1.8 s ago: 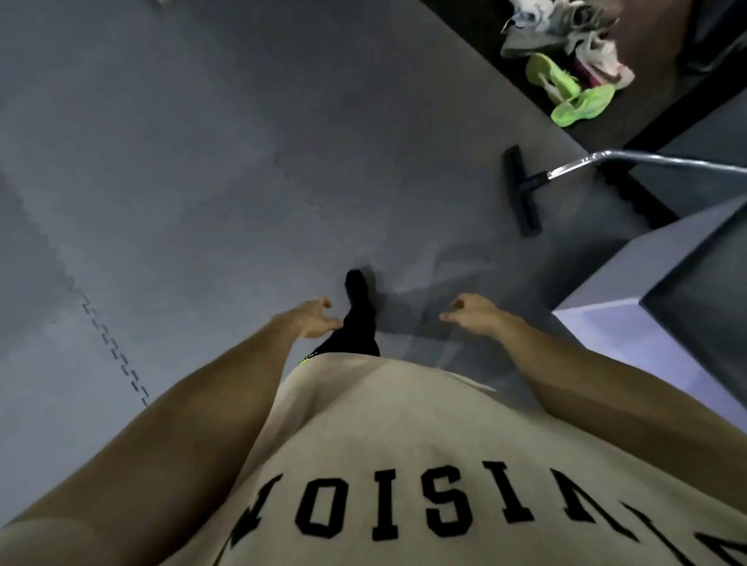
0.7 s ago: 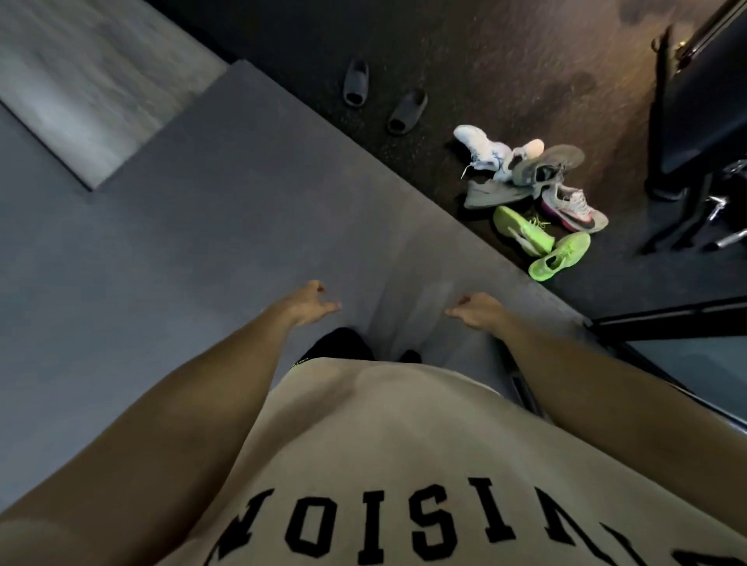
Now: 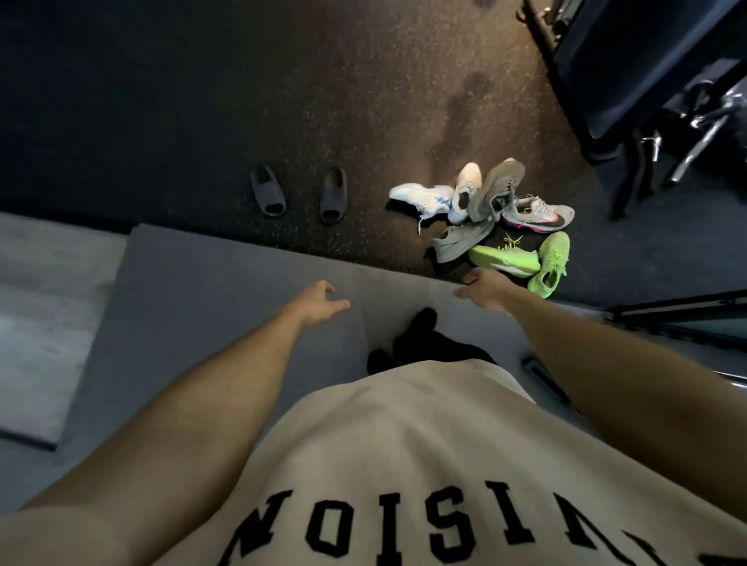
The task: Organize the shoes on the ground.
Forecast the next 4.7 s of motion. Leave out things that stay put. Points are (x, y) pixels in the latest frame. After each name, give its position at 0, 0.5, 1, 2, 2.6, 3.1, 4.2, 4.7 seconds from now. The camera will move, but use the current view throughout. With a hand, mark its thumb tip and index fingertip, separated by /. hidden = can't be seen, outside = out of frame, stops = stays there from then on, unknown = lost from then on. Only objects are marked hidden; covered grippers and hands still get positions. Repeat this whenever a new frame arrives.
white sneaker with blue stripes: (420, 198) (420, 198) (420, 198) (421, 191) (420, 178) (395, 181) (368, 180) (367, 178)
white sneaker with blue stripes: (465, 191) (465, 191) (465, 191) (462, 191) (459, 193) (434, 186) (390, 181) (388, 183)
left hand: (350, 299)/(332, 291) (382, 184)/(365, 184) (414, 183)/(404, 182) (434, 211)/(427, 198) (420, 176)/(425, 170) (395, 164)/(401, 163) (369, 170)/(371, 161) (395, 171)/(396, 162)
right hand: (452, 290)/(463, 285) (476, 184)/(485, 186) (466, 175)/(477, 176) (457, 214)/(459, 207) (449, 207)/(452, 204) (424, 201)/(427, 197) (380, 199)/(382, 193) (399, 184)/(403, 177)

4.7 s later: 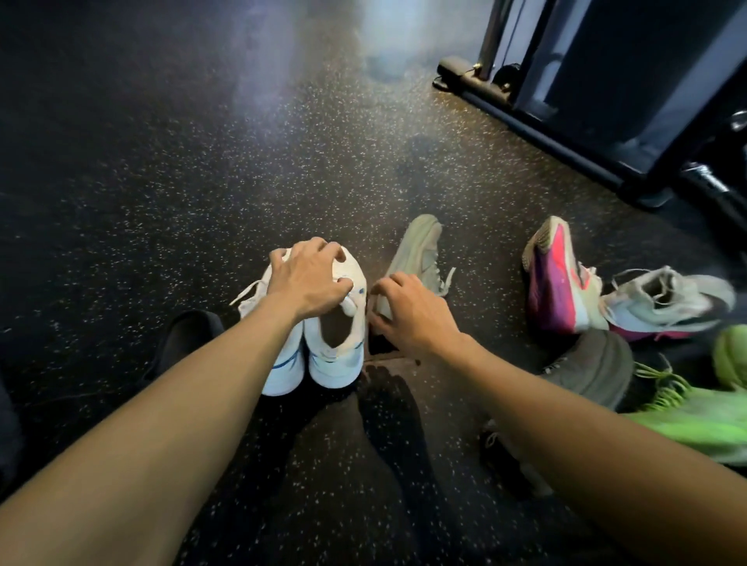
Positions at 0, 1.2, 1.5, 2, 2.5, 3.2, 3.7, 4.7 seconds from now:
white sneaker with blue stripes: (336, 317) (329, 303) stops
grey sneaker: (414, 263) (427, 271) (431, 266) (423, 321) (408, 331) (404, 316) (405, 299) (405, 299)
grey sneaker: (572, 391) (570, 408) (583, 409) (546, 397) (488, 342) (461, 324) (467, 311) (467, 311)
left hand: (352, 280)/(348, 261) (428, 295)/(431, 264) (405, 283)/(415, 265) (404, 311)/(399, 305) (382, 328)/(382, 312) (381, 310)/(382, 301) (478, 294)/(454, 267) (602, 333)/(611, 310)
right hand: (374, 311)/(380, 290) (527, 379)/(521, 377) (543, 365)/(527, 367) (544, 347)/(534, 347) (512, 313)/(504, 308) (478, 320)/(483, 311) (538, 303)/(551, 297) (633, 304)/(643, 302)

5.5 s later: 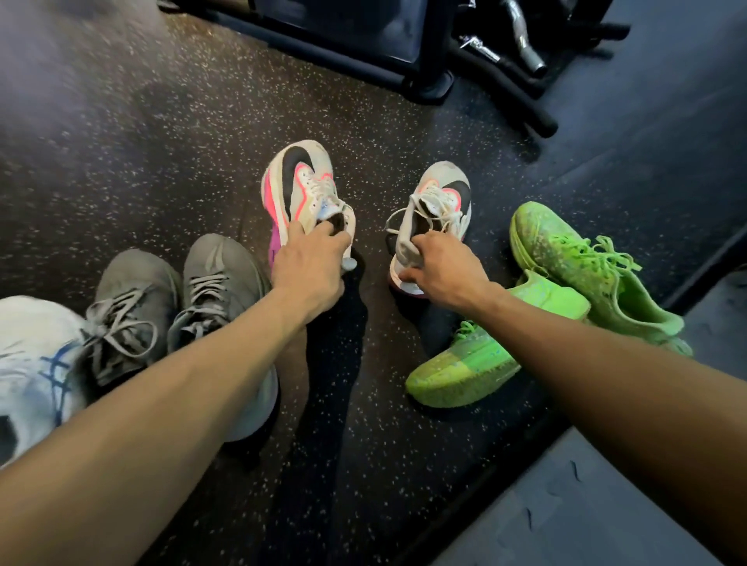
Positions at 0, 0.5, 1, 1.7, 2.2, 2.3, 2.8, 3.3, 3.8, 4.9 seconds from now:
white and pink sneaker: (306, 208) (303, 283) (302, 311) (324, 270) stops
white and pink sneaker: (432, 224) (384, 274) (375, 300) (376, 288) stops
neon green sneaker: (493, 348) (493, 348) (493, 348) (493, 348) (487, 343) (482, 342) (494, 347) (551, 285) (510, 270) (461, 302)
neon green sneaker: (595, 278) (595, 278) (595, 278) (595, 278) (586, 279) (582, 278) (578, 276) (617, 302) (582, 284) (526, 310)
left hand: (337, 273)/(338, 253) (329, 351)/(318, 335) (320, 370)/(306, 353) (492, 299)/(470, 275) (540, 290)/(504, 271) (545, 288)/(506, 281) (596, 277)/(527, 279) (648, 269)/(597, 253) (481, 326)/(489, 309) (475, 394)/(461, 362)
right hand: (401, 271)/(416, 268) (364, 347)/(374, 331) (374, 384)/(369, 352) (618, 313)/(600, 263) (648, 330)/(638, 307) (646, 338)/(630, 311) (650, 335)/(633, 322) (641, 335)/(637, 322) (603, 336)/(614, 327) (495, 372)/(528, 356)

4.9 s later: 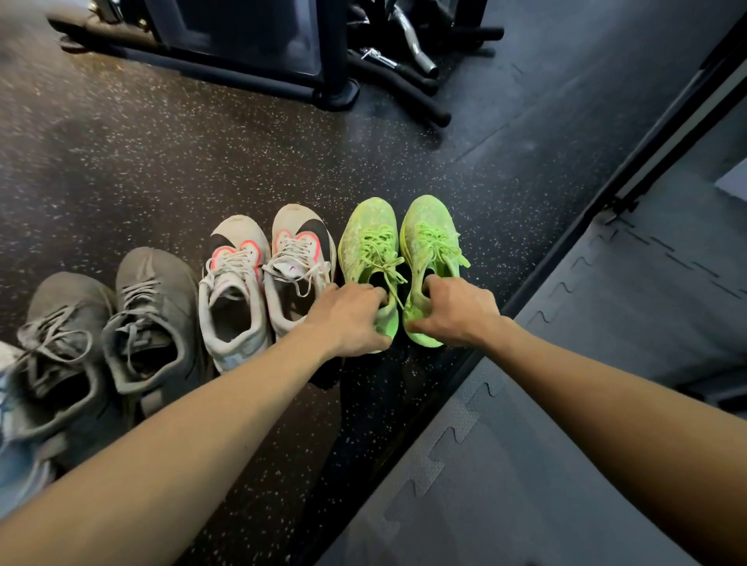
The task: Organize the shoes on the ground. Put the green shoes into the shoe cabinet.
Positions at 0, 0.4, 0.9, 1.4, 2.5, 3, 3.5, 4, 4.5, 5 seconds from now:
neon green sneaker: (370, 266) (371, 267) (389, 295) hidden hidden hidden hidden hidden hidden hidden
neon green sneaker: (431, 266) (431, 267) (482, 283) hidden hidden hidden hidden hidden hidden hidden
left hand: (392, 339)/(377, 316) (379, 332)/(374, 321) (390, 401)/(394, 372) unknown
right hand: (407, 319)/(432, 301) (424, 320)/(431, 311) (476, 372)/(476, 358) unknown

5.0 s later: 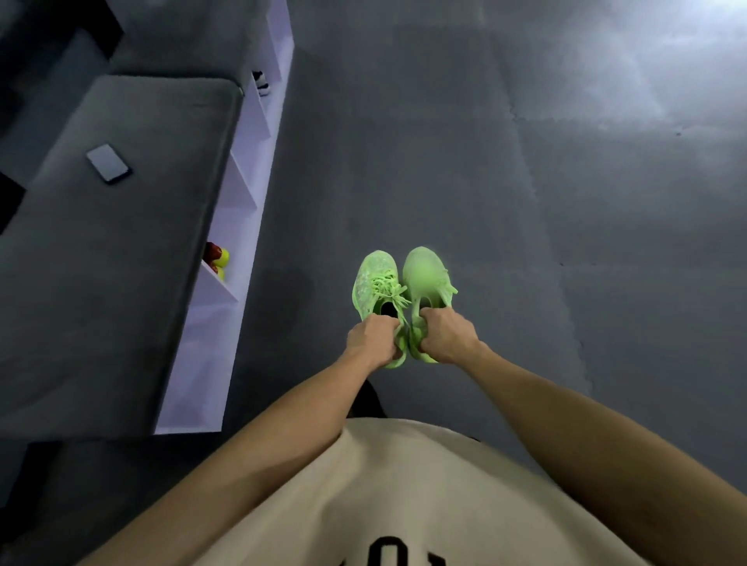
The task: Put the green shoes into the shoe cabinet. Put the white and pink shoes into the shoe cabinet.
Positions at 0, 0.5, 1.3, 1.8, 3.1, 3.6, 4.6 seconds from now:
neon green sneaker: (381, 303) (293, 250) (247, 363) (223, 383) (165, 399) (178, 400) (178, 400)
neon green sneaker: (428, 301) (320, 222) (250, 328) (227, 354) (172, 375) (186, 375) (186, 375)
left hand: (392, 343)/(389, 339) (337, 268)/(331, 265) (288, 348)/(279, 352) (254, 375)/(242, 377) (208, 392)/(179, 397) (266, 381)/(243, 393) (327, 340)/(309, 366)
right hand: (424, 329)/(424, 324) (345, 247)/(343, 242) (283, 331)/(275, 334) (251, 359)/(242, 360) (207, 386)/(181, 379) (264, 367)/(237, 365) (313, 305)/(289, 310)

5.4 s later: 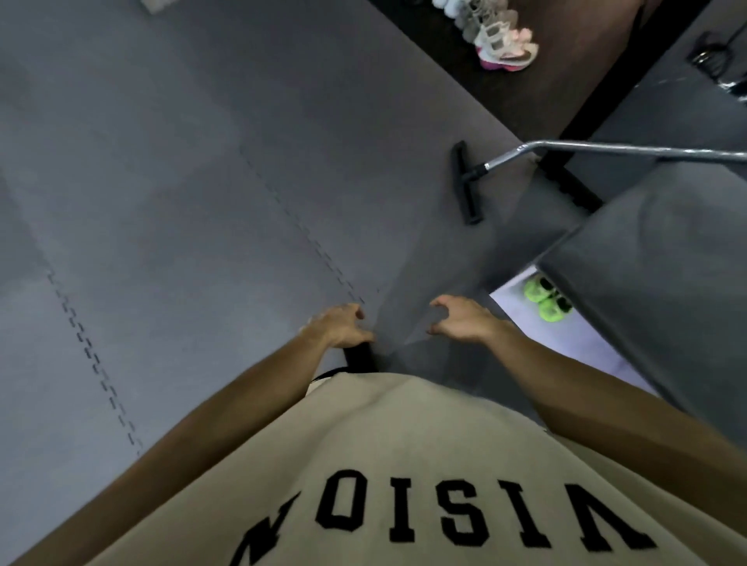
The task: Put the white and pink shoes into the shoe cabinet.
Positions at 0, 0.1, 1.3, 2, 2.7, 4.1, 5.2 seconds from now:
white and pink sneaker: (502, 38) (502, 38) (502, 38) (502, 38) (502, 38) outside outside
white and pink sneaker: (509, 54) (509, 54) (509, 54) (509, 54) (509, 54) (522, 8) outside
left hand: (373, 331)/(358, 312) (351, 295)/(338, 277) outside outside outside outside outside
right hand: (422, 325)/(428, 299) (399, 289)/(409, 267) outside/(430, 1) outside outside (498, 3)/(499, 5) outside

